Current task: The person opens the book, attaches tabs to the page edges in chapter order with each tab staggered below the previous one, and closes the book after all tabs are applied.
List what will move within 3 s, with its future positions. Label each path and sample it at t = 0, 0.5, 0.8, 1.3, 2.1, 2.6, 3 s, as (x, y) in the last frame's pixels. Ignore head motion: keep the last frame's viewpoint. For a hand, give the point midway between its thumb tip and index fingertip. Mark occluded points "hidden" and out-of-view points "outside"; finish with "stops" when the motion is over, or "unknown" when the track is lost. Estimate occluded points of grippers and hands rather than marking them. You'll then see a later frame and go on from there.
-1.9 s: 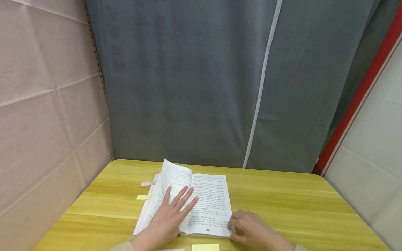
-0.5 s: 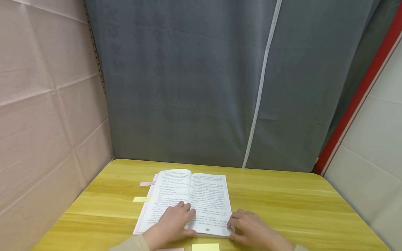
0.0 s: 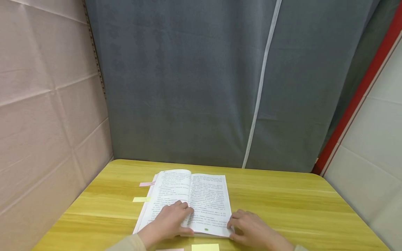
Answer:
left hand: (193, 226) (191, 223) (194, 216) (190, 215) (196, 230) stops
right hand: (229, 236) (229, 236) (228, 236) (229, 236) (229, 234) (229, 227) (229, 226)

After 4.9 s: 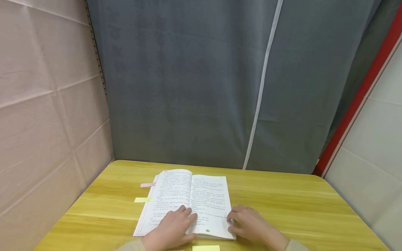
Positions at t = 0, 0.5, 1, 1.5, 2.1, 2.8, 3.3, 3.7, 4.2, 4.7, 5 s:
left hand: (196, 229) (197, 229) (195, 228) (195, 220) (190, 220) (195, 229) (194, 228) (194, 219) (189, 217) (180, 222) (178, 223)

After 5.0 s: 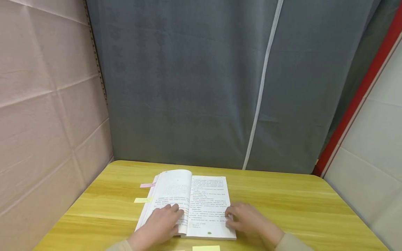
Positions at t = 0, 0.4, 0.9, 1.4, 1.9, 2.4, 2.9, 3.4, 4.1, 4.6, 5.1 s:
left hand: (177, 224) (172, 226) (169, 228) (169, 227) (167, 228) stops
right hand: (226, 222) (216, 204) (197, 189) (186, 190) (185, 192) (184, 194) (184, 200) (183, 203) (183, 209) (183, 212) (183, 217)

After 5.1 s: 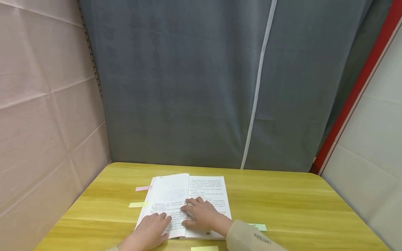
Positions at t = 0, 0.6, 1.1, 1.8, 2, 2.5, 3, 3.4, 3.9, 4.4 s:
left hand: (167, 232) (167, 232) (167, 232) (167, 231) (167, 229) (174, 224) (192, 225) (208, 229) (224, 233) (233, 233)
right hand: (181, 218) (180, 223) (180, 230) (182, 228) (188, 229) (206, 229) (225, 229) (238, 228) (251, 229) (256, 232)

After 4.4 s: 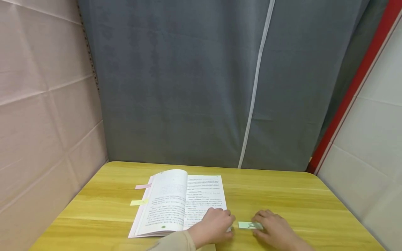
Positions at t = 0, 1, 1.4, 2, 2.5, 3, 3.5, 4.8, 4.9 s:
pad of green sticky tabs: (250, 225) (250, 225) (251, 226) (247, 220) (235, 223) (226, 228) (223, 232) (228, 236) (231, 238)
single green tab with handwriting: hidden hidden hidden hidden hidden hidden (229, 229) (235, 224) (238, 223)
left hand: (229, 231) (238, 230) (239, 229) (234, 224) (222, 227) (215, 232) (214, 235) (215, 240) (217, 241)
right hand: (252, 230) (253, 230) (253, 231) (252, 223) (243, 226) (236, 231) (236, 235) (246, 237) (250, 233)

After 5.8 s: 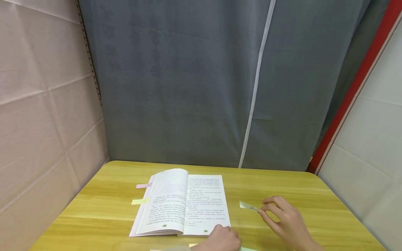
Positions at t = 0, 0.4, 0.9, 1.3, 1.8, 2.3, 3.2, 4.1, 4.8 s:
single green tab with handwriting: (249, 206) (244, 206) (236, 200) (232, 201) (230, 207) (232, 209) stops
left hand: outside (232, 250) (211, 229) (206, 220) (211, 220) (223, 224) (225, 226) (229, 222) (226, 227)
right hand: (262, 216) (255, 212) (246, 203) (241, 202) (238, 207) (239, 209) (242, 210) stops

